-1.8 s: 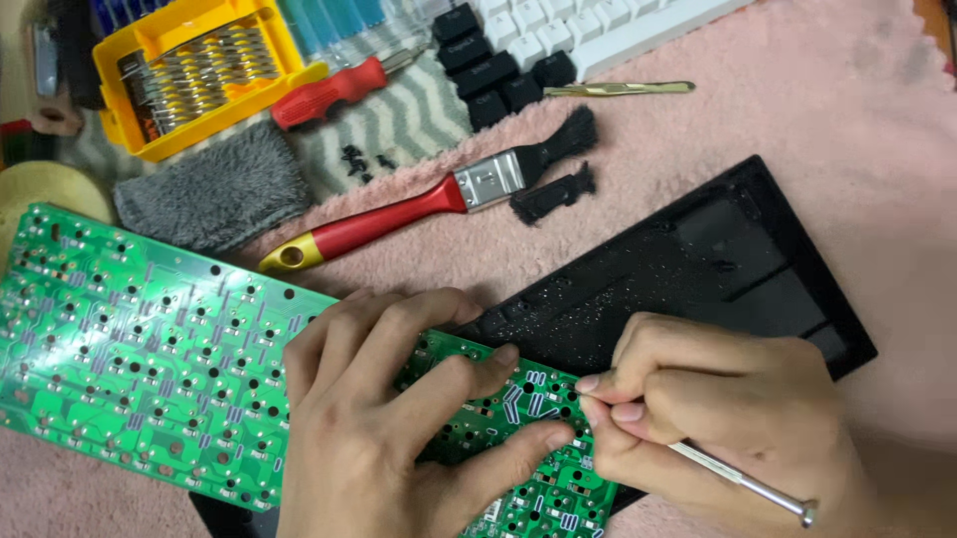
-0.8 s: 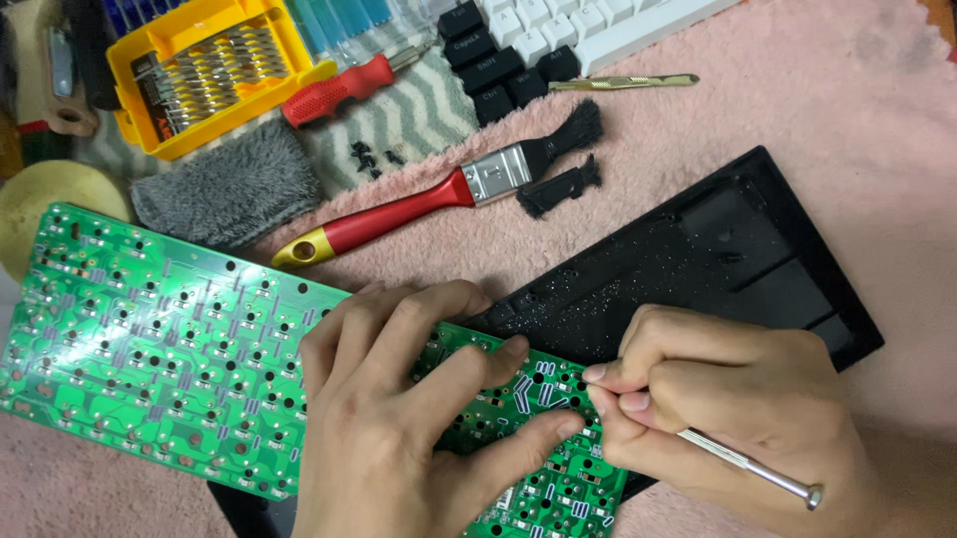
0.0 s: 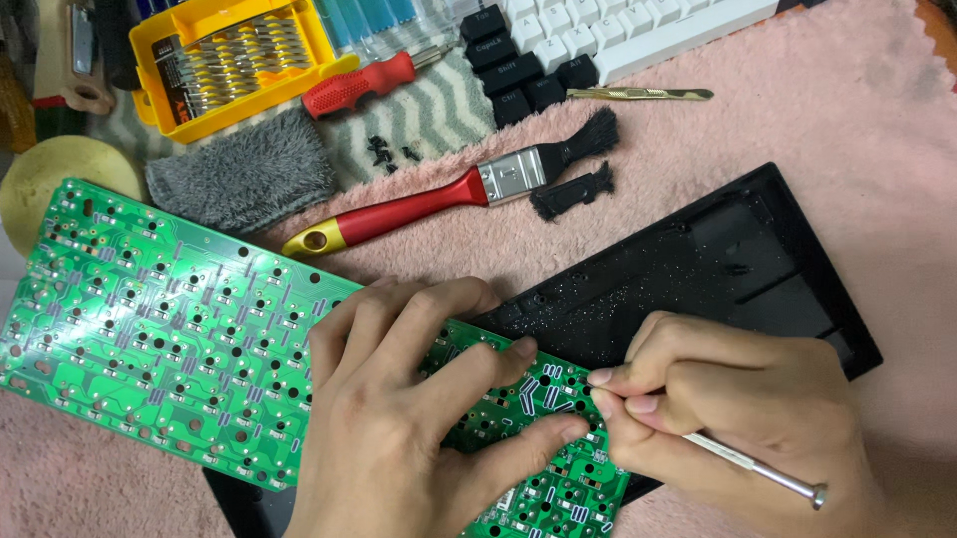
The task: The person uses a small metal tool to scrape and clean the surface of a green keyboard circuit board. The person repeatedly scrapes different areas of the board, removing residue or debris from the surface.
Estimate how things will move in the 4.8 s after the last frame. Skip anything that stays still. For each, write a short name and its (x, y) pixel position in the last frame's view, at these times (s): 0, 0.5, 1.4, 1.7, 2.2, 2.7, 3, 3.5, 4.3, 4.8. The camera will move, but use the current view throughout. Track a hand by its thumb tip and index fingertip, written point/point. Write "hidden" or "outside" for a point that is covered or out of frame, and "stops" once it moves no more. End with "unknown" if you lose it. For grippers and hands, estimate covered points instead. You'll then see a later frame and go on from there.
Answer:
small silver precision screwdriver: (715, 447) (708, 448) (717, 448) (716, 449) (708, 452) (718, 450) (722, 369) (662, 302) (645, 292) (655, 286)
left hand: (590, 423)/(521, 371) (587, 421)/(521, 370) (590, 421)/(522, 369) (590, 421)/(522, 369) (589, 420)/(523, 370) (584, 422)/(521, 374) (587, 438)/(518, 375) (585, 433)/(526, 354) (588, 428)/(535, 350) (587, 429)/(536, 353)
right hand: (592, 388)/(689, 439) (593, 382)/(697, 432) (592, 381)/(673, 429) (596, 379)/(694, 435) (593, 382)/(688, 436) (597, 394)/(695, 435) (609, 392)/(635, 368) (593, 363)/(595, 285) (584, 351)/(618, 342) (595, 346)/(627, 356)

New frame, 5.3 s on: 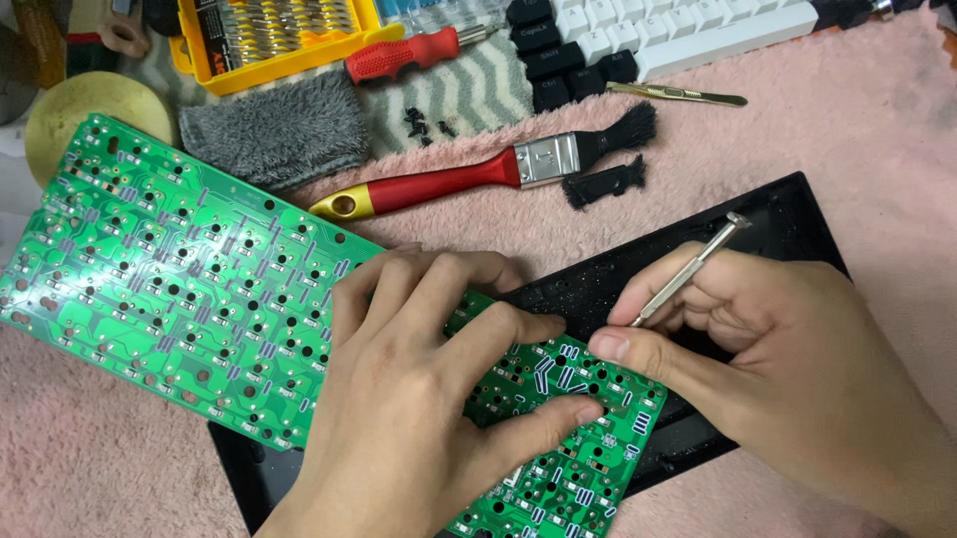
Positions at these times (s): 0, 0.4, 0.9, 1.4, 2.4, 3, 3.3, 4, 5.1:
small silver precision screwdriver: (671, 288) (666, 289) (667, 283) (677, 284) (685, 285) (673, 292) (674, 284) (671, 285) (745, 301)
right hand: (600, 351)/(611, 336) (600, 348)/(608, 342) (592, 336)/(609, 342) (601, 340)/(610, 342) (598, 333)/(612, 361) (597, 342)/(607, 359) (599, 337)/(604, 344) (598, 332)/(608, 347) (632, 346)/(658, 339)

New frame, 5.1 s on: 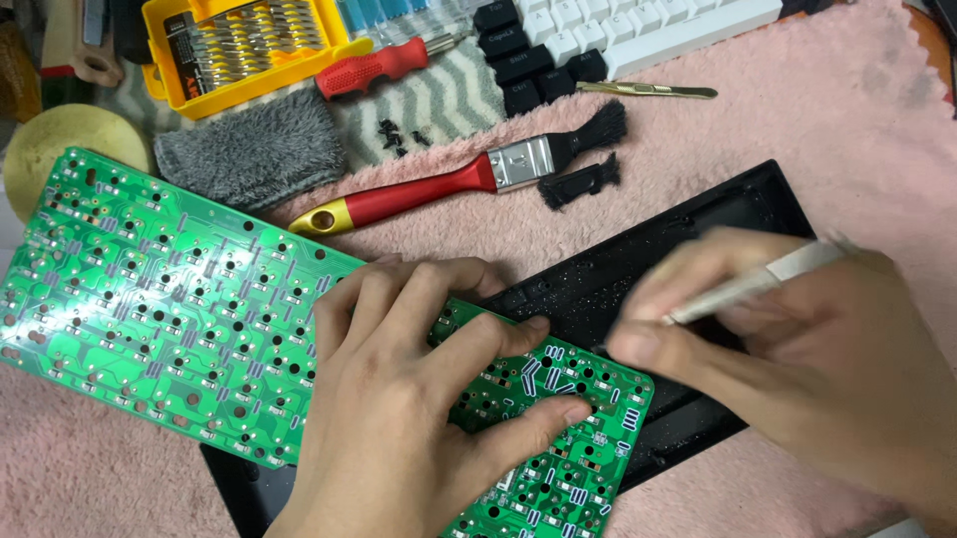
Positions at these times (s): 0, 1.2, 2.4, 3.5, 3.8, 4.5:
small silver precision screwdriver: (721, 296) (700, 438) (687, 427) (722, 421) (712, 420) (931, 244)
left hand: (589, 408)/(539, 337) (582, 402)/(535, 343) (579, 407)/(532, 347) (585, 410)/(532, 344) (586, 411)/(534, 342) (588, 426)/(525, 355)
right hand: (614, 346)/(639, 338) (601, 420)/(648, 419) (596, 403)/(632, 413) (620, 383)/(663, 408) (610, 382)/(657, 405) (852, 195)/(694, 235)

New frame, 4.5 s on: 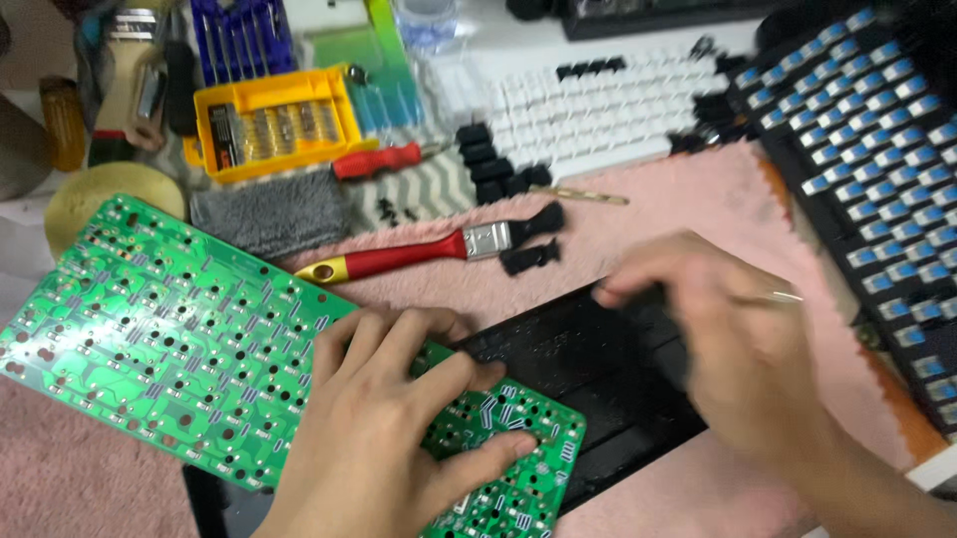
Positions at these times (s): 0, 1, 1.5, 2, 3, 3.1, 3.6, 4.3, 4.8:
small silver precision screwdriver: (740, 299) (585, 380) (608, 375) (613, 252) (653, 411) (637, 434) (637, 443) (650, 474) (640, 482)
frayed black fabric scrap: (531, 257) hidden hidden (552, 272) stops
left hand: (537, 446)/(487, 385) (534, 459)/(487, 393) (535, 455)/(488, 389) (535, 449)/(499, 380) (521, 442)/(502, 399) (521, 445)/(495, 403) (551, 457)/(497, 393) stops
right hand: (692, 266)/(610, 293) (539, 394)/(547, 375) (554, 382)/(559, 357) (550, 288)/(575, 214) (594, 408)/(601, 408) (587, 424)/(596, 422) (572, 427)/(594, 439) (568, 451)/(622, 475) (564, 456)/(614, 485)

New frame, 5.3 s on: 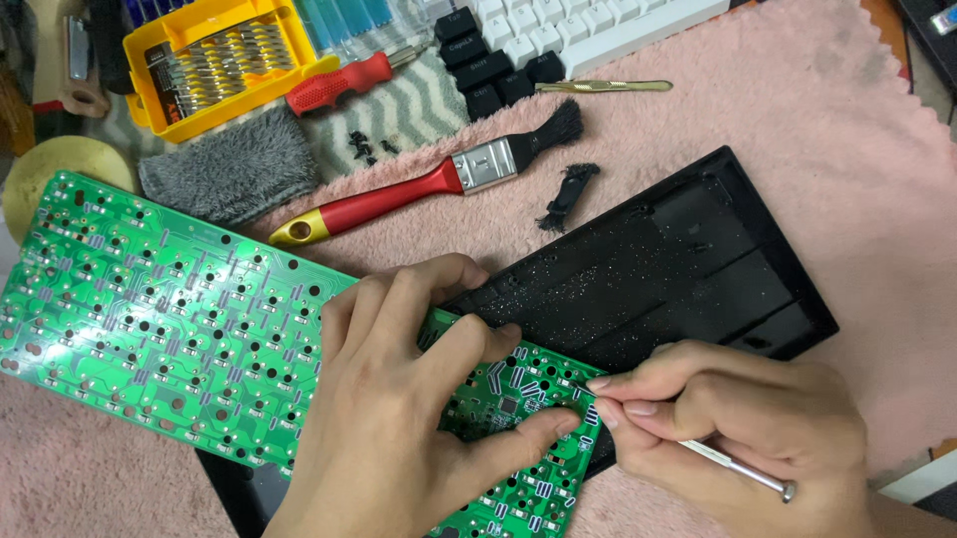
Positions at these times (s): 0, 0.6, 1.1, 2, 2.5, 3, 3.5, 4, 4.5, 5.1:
small silver precision screwdriver: (691, 444) (692, 437) (682, 427) (678, 423) (731, 236) (630, 275) (618, 278) (625, 273) stops
left hand: (578, 417)/(505, 348) (576, 418)/(502, 344) (567, 418)/(491, 360) (569, 421)/(490, 355) (575, 427)/(504, 341) (561, 409)/(527, 338) (565, 406)/(530, 343) (565, 402)/(531, 343) stops
right hand: (593, 417)/(671, 446) (591, 421)/(645, 428) (601, 407)/(623, 389) (591, 390)/(613, 398) (665, 243)/(675, 215) (581, 320)/(610, 263) (579, 320)/(604, 272) (577, 305)/(618, 284) (582, 313)/(619, 283) (576, 304)/(615, 289)

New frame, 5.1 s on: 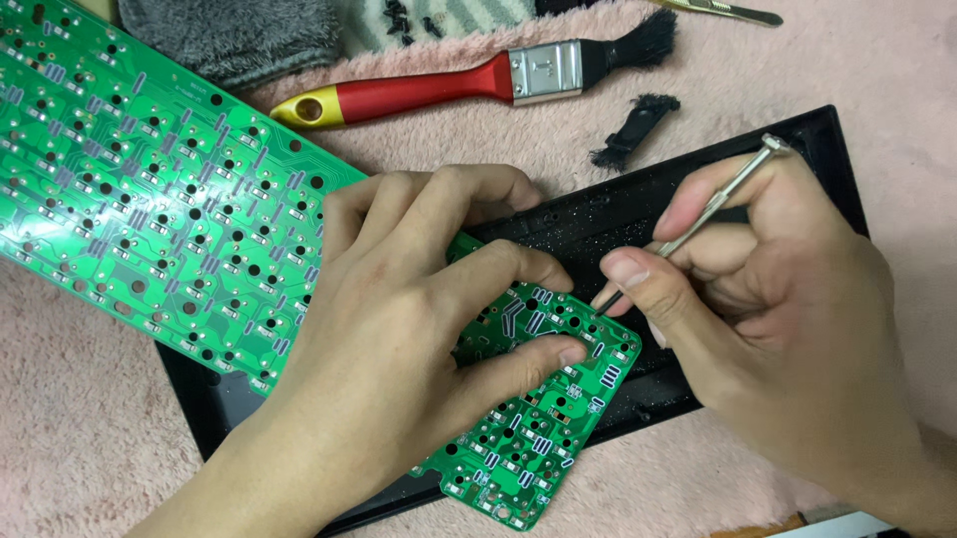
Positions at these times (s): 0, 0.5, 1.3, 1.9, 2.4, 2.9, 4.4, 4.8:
small silver precision screwdriver: (686, 232) (687, 236) (682, 231) (682, 231) (767, 222) (752, 357) (735, 388) (732, 387)
right hand: (616, 256)/(665, 247) (608, 264)/(666, 246) (617, 258)/(664, 243) (618, 254)/(662, 244) (691, 242)/(690, 253) (648, 357)/(715, 348) (626, 337)/(702, 387) (622, 340)/(739, 384)

